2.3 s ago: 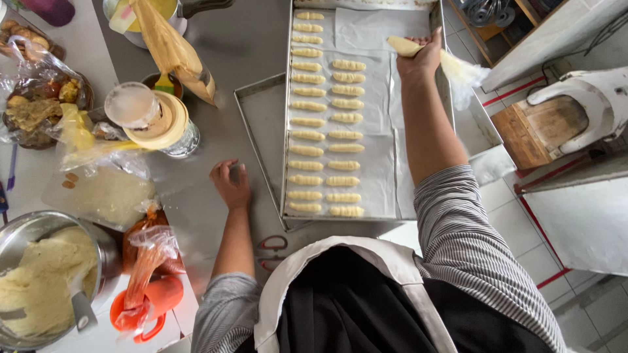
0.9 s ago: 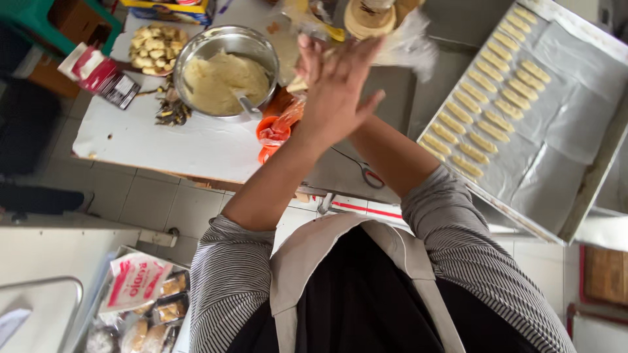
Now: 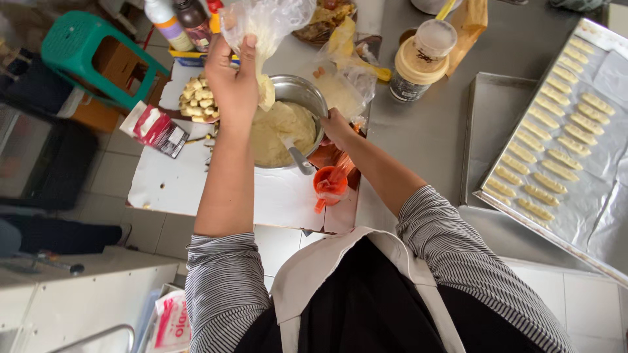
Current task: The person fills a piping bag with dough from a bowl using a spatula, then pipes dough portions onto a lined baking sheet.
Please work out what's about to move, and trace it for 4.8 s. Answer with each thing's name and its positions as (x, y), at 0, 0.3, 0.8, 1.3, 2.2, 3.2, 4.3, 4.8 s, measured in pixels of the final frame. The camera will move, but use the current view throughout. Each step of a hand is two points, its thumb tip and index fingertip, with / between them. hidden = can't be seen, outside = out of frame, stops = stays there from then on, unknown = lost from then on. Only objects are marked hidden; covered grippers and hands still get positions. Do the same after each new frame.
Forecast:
clear plastic piping bag: (259, 49) (276, 29) (446, 63) (487, 87) (468, 97) (442, 72) (411, 87) (408, 89)
steel mixing bowl of dough: (281, 122) (283, 110) (418, 113) (452, 142) stops
white spatula with grey handle: (294, 153) (297, 150) (421, 164) (464, 175) (464, 175) (464, 175) (475, 157) (496, 150)
left hand: (252, 36)/(248, 36) (263, 5)/(260, 1) (459, 26)/(448, 22) (470, 93)/(464, 85) (433, 85)/(439, 86) (438, 97)/(443, 86) (436, 83)/(421, 57) (441, 77)/(424, 52)
right hand: (321, 117)/(322, 116) (332, 111)/(333, 109) (482, 136)/(480, 136) (479, 143)/(497, 132) (519, 98)/(501, 97) (516, 64)/(499, 66) (479, 185)/(478, 170) (510, 167)/(495, 156)

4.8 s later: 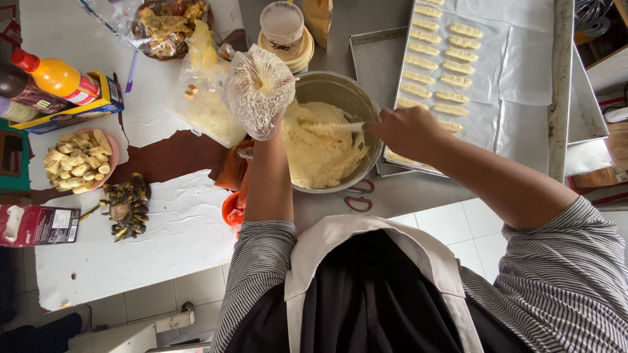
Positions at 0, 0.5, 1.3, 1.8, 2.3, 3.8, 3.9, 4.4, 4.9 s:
clear plastic piping bag: (259, 90) (256, 87) (179, 110) (215, 106) hidden hidden hidden hidden hidden
white spatula with grey handle: (359, 127) (356, 163) (376, 140) (410, 103) (381, 91) (472, 84) (469, 79) (428, 68) (471, 33)
left hand: (286, 67)/(256, 46) (281, 66)/(254, 45) (205, 85)/(177, 73) (217, 99)/(211, 71) unknown
right hand: (384, 134)/(369, 128) (379, 167)/(372, 159) (401, 153)/(395, 147) (443, 118)/(431, 109) (407, 119)/(406, 95) (502, 97)/(503, 87) (494, 95)/(496, 77) (461, 49)/(461, 47) (505, 12)/(509, 19)

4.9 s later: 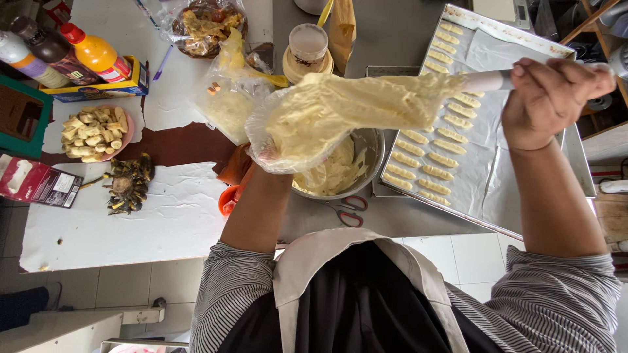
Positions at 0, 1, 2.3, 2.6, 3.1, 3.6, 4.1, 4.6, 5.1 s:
white spatula with grey handle: (476, 82) (362, 173) (426, 122) (437, 127) (470, 125) (383, 151) (366, 166) stops
right hand: (507, 71)/(510, 77) (382, 173)/(378, 169) (455, 134)/(463, 124) (460, 131)/(464, 131) (498, 135)/(503, 129) (421, 155)/(407, 148) (369, 92)/(350, 96) (367, 92)/(362, 85) (381, 87)/(385, 77)

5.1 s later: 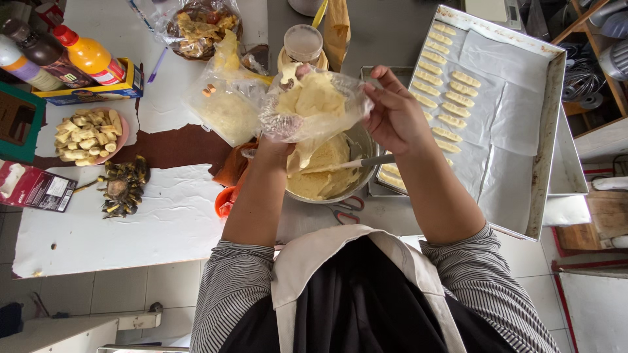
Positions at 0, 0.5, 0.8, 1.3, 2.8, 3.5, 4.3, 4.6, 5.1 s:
clear plastic piping bag: (314, 108) (328, 117) (322, 111) (330, 109) (324, 104) (327, 116) (327, 117) (319, 110) (327, 113)
left hand: (298, 101)/(307, 70) (316, 124)/(327, 93) (318, 127)/(321, 92) (290, 74)/(326, 68) (301, 100)/(316, 68) (331, 98)/(333, 94) (332, 81)/(334, 84) (330, 81)/(331, 89) (332, 86)/(342, 77)
right hand: (373, 85)/(375, 75) (390, 75)/(397, 72) (377, 75)/(385, 74) (384, 82)/(384, 81) (348, 90)/(346, 90) (344, 83)/(344, 72) (341, 78)/(331, 63) (349, 76)/(345, 70) (340, 80)/(342, 65)

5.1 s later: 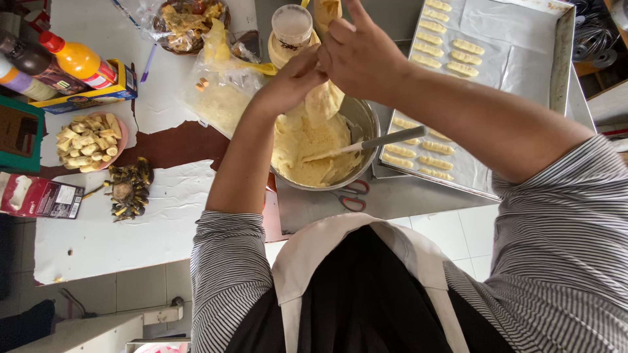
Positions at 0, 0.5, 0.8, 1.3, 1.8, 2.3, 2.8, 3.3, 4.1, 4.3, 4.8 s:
clear plastic piping bag: (323, 98) (344, 89) (314, 76) (311, 72) (370, 70) (357, 77) (402, 65) (535, 65) (575, 80) (539, 69) (505, 65)
paper-lined metal baking tray: (483, 88) (483, 88) (483, 88) (483, 88) (483, 88) (483, 88) (483, 88) (461, 101) (467, 133) stops
left hand: (326, 68)/(336, 58) (342, 63)/(346, 44) (311, 53)/(319, 59) (317, 65)/(317, 64) (363, 84)/(355, 63) (304, 104)/(293, 70) (378, 223)/(384, 219) (394, 194)/(401, 184) (432, 244)/(436, 238) (397, 221)/(396, 210) (314, 193)/(308, 189)
right hand: (333, 61)/(334, 45) (365, 50)/(367, 38) (378, 64)/(361, 42) (340, 112)/(336, 69) (332, 89)/(332, 76) (352, 68)/(355, 69) (428, 37)/(419, 36) (586, 56)/(558, 42) outside/(617, 68) (597, 60)/(569, 56) (549, 50)/(530, 55)

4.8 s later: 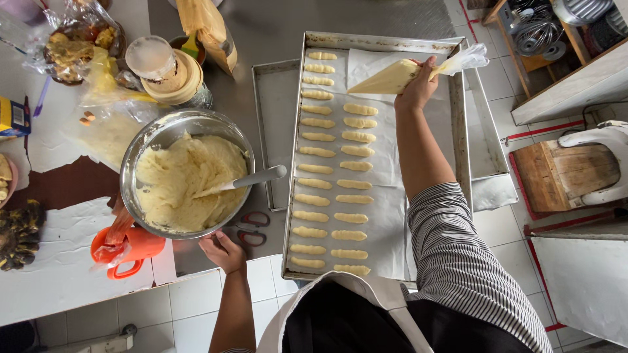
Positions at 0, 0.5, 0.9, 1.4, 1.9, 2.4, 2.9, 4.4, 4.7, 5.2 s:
clear plastic piping bag: (400, 76) (395, 75) (395, 76) (395, 78) (397, 77) (399, 79) (403, 79) (420, 71) (396, 66) (390, 67)
right hand: (436, 59)/(422, 64) (429, 58)/(418, 65) (429, 58)/(417, 66) (431, 60)/(418, 69) (435, 58)/(420, 69) (436, 59)/(422, 70) (440, 60)/(425, 71) (462, 56)/(446, 61) (435, 48)/(420, 54) (426, 48)/(412, 55)

